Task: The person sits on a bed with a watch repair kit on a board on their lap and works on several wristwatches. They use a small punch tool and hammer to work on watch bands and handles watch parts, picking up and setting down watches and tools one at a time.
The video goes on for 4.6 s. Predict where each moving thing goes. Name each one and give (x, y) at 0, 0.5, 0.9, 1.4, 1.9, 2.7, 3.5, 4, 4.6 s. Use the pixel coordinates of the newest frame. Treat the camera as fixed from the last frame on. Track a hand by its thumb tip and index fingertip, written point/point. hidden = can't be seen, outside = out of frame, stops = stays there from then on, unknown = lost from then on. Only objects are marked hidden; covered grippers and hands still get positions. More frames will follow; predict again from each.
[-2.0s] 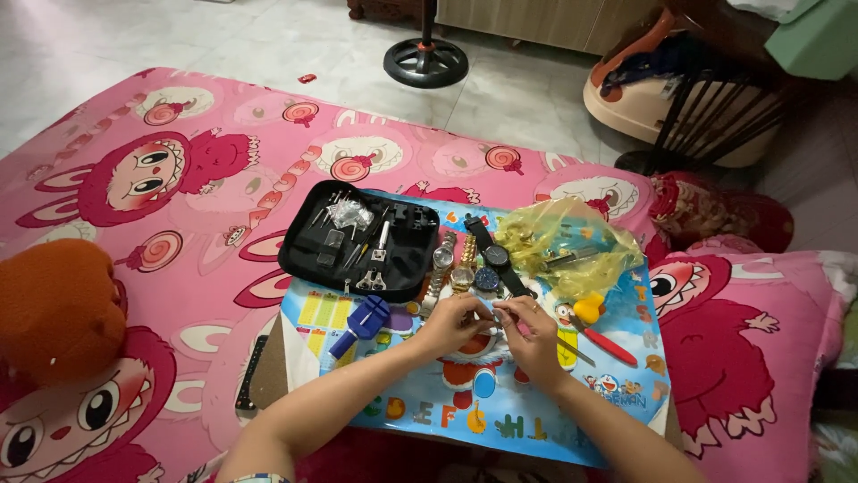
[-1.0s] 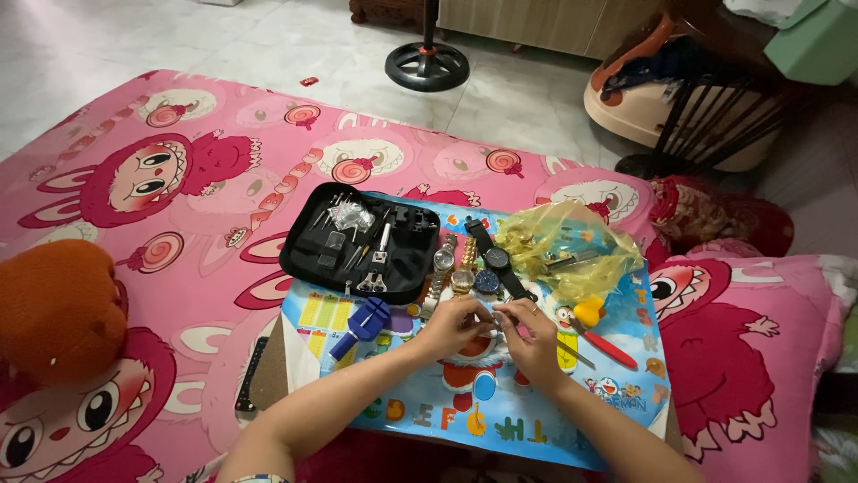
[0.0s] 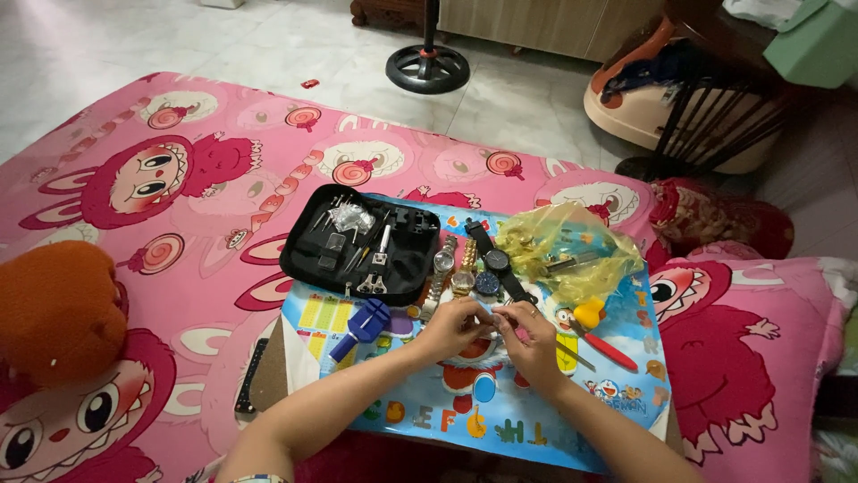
right hand: (497, 317)/(493, 308) (496, 318)/(491, 308) (497, 319)/(491, 309) (498, 313)/(495, 310) (498, 307)/(496, 301) (492, 317)/(494, 313) (491, 322)/(491, 314) (493, 321)/(493, 315) (581, 367)/(578, 344)

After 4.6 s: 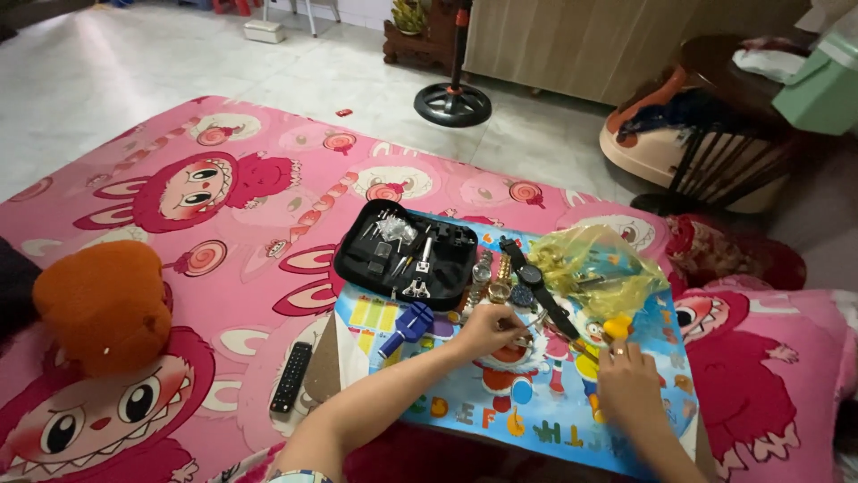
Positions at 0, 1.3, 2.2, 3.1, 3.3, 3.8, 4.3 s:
right hand: (611, 373)/(607, 351) outside/(509, 457) outside (684, 402)/(713, 420) (680, 388)/(666, 385) (686, 404)/(715, 382) (558, 358)/(553, 335)

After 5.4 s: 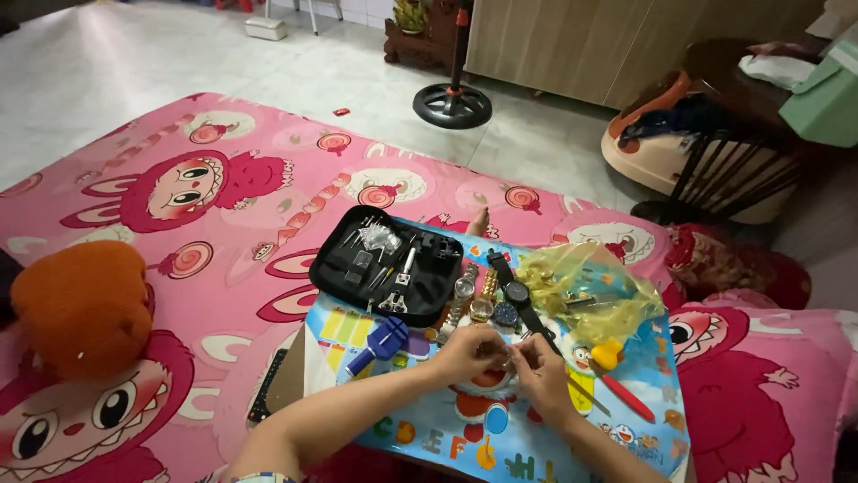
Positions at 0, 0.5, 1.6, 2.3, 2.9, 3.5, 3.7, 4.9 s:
long thin metal tool: (587, 394) hidden (566, 377) (572, 385) (563, 389) (577, 375) (574, 371) (580, 380)
small silver watch band piece: (508, 360) (508, 359) (502, 359) (507, 359) (509, 359) (508, 353) (507, 354) (482, 353)
left hand: (500, 361)/(502, 353) (498, 361)/(502, 357) (498, 354)/(499, 350) (505, 357)/(508, 351) (501, 348)/(507, 347) (505, 349)/(510, 338) (506, 351)/(511, 344) (457, 278)/(458, 271)
right hand: (510, 353)/(511, 355) (517, 355)/(517, 339) (574, 386)/(579, 380) (577, 406)/(570, 405) (571, 405)/(559, 408) (585, 401)/(572, 399) (584, 387)/(578, 389) (511, 358)/(495, 360)

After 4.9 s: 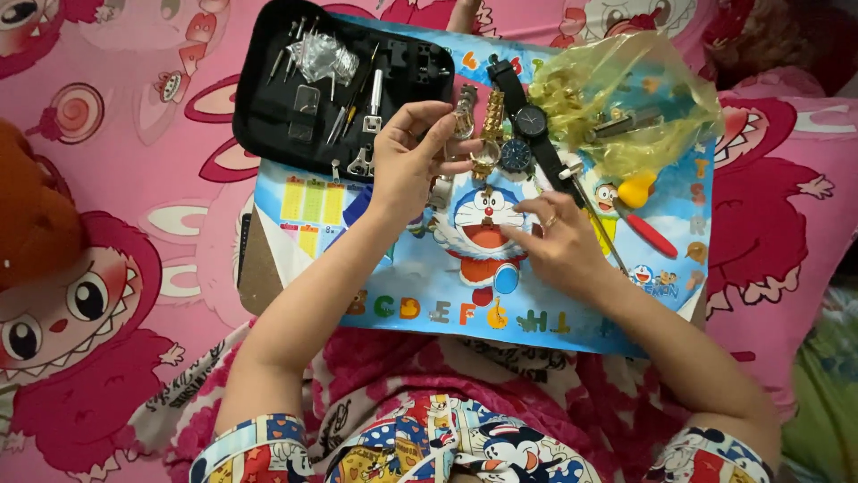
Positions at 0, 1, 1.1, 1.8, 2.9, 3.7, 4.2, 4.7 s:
small silver watch band piece: (488, 219) (487, 212) (489, 213) hidden (519, 196) (518, 204) stops
left hand: (449, 122)/(449, 109) (473, 149)/(472, 138) (481, 164)/(482, 150) (502, 204)/(506, 197) (503, 215)/(508, 204) stops
right hand: (527, 221)/(506, 226) (510, 224)/(487, 219) (502, 237)/(492, 224) (501, 274)/(501, 269) (539, 200)/(548, 196) (535, 202)/(532, 199) (533, 201)/(530, 199) (529, 214)/(527, 214)

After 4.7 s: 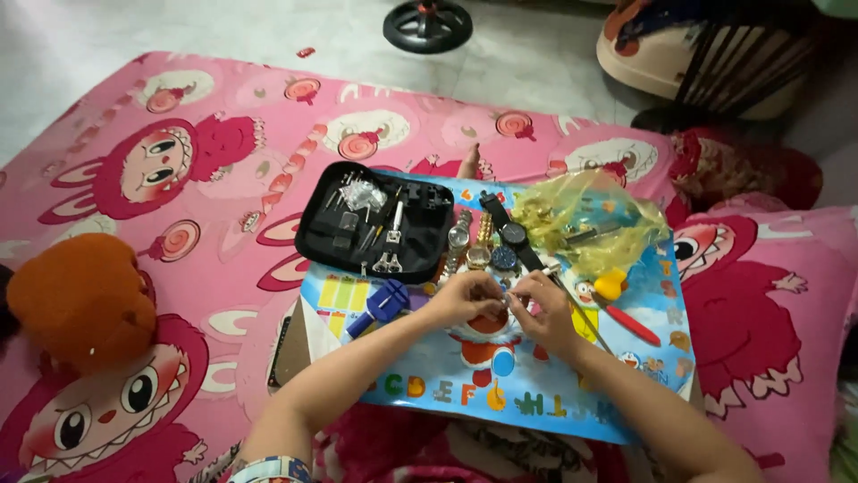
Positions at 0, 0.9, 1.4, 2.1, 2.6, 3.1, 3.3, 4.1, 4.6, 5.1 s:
long thin metal tool: (586, 319) hidden hidden (549, 303) (545, 318) (543, 301) (539, 300) (526, 310) (523, 304) (525, 301)
small silver watch band piece: (505, 297) (505, 309) (503, 308) (503, 310) stops
right hand: (508, 295)/(505, 295) (575, 296)/(586, 289) (561, 301)/(569, 292) (551, 306)/(548, 290) (558, 332)/(551, 316) (551, 315)/(549, 299) (550, 316)/(547, 300) (538, 328)/(533, 311) (539, 322)/(532, 304) (540, 312)/(536, 293)

